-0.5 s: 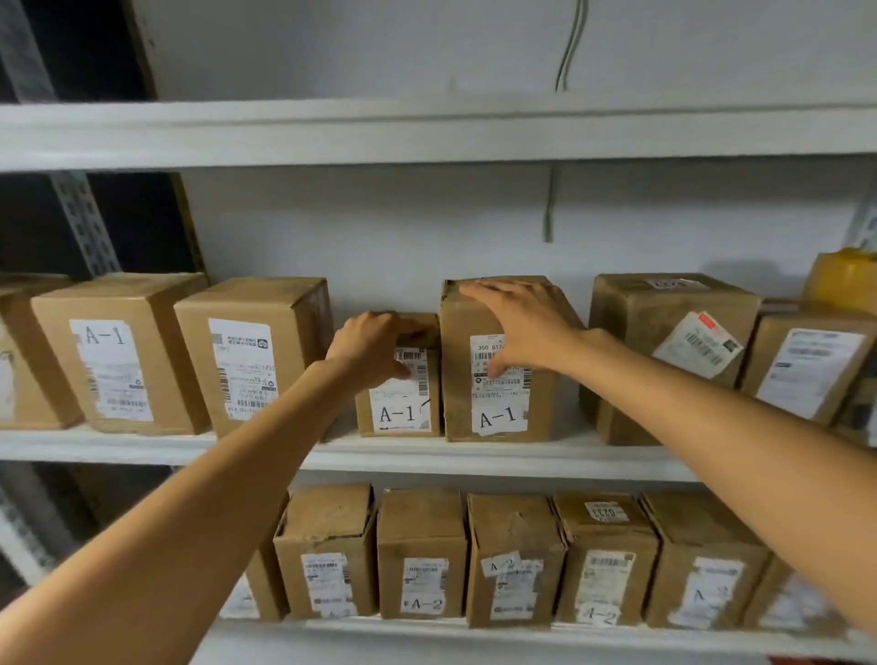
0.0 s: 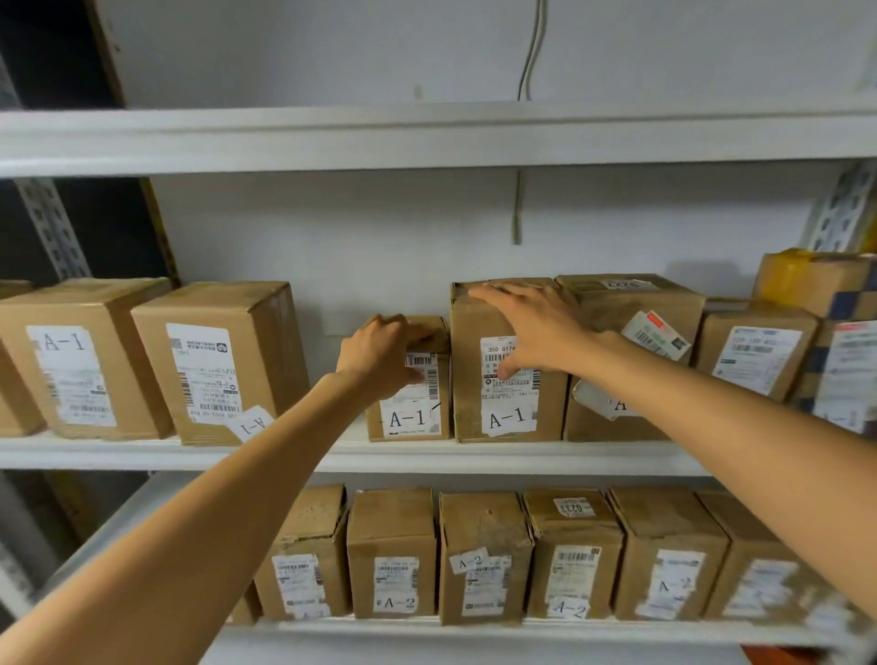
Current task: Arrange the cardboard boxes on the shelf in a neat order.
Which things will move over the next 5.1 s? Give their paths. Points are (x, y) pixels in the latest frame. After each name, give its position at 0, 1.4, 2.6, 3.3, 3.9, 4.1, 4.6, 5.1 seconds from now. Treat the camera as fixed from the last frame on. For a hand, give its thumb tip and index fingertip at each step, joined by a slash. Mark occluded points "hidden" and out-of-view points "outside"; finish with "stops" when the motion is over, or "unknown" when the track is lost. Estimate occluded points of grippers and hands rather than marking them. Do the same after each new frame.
small cardboard box labeled A-1: (408, 380) (199, 390) (199, 390) (199, 390) (199, 390) hidden hidden hidden
tall cardboard box with A-1 label at the bottom: (508, 362) (473, 353) (473, 353) (473, 353) hidden hidden hidden hidden
cardboard box with upside-down A-1 tag: (223, 363) (235, 369) (296, 367) (335, 365) (350, 336) stops
cardboard box with A-1 label at the top: (88, 359) (74, 366) (138, 368) (168, 370) stops
cardboard box with A-1 and 0180 stickers: (14, 363) (14, 363) (14, 363) (14, 363) (14, 363) (14, 363) (16, 367) (48, 366)
left hand: (422, 370)/(433, 327) (80, 357)/(93, 268) (155, 334)/(155, 288) (178, 345)/(172, 283) outside outside outside outside
right hand: (492, 377)/(469, 282) (164, 370)/(153, 282) (244, 372)/(197, 287) (282, 375)/(228, 288) outside outside outside outside

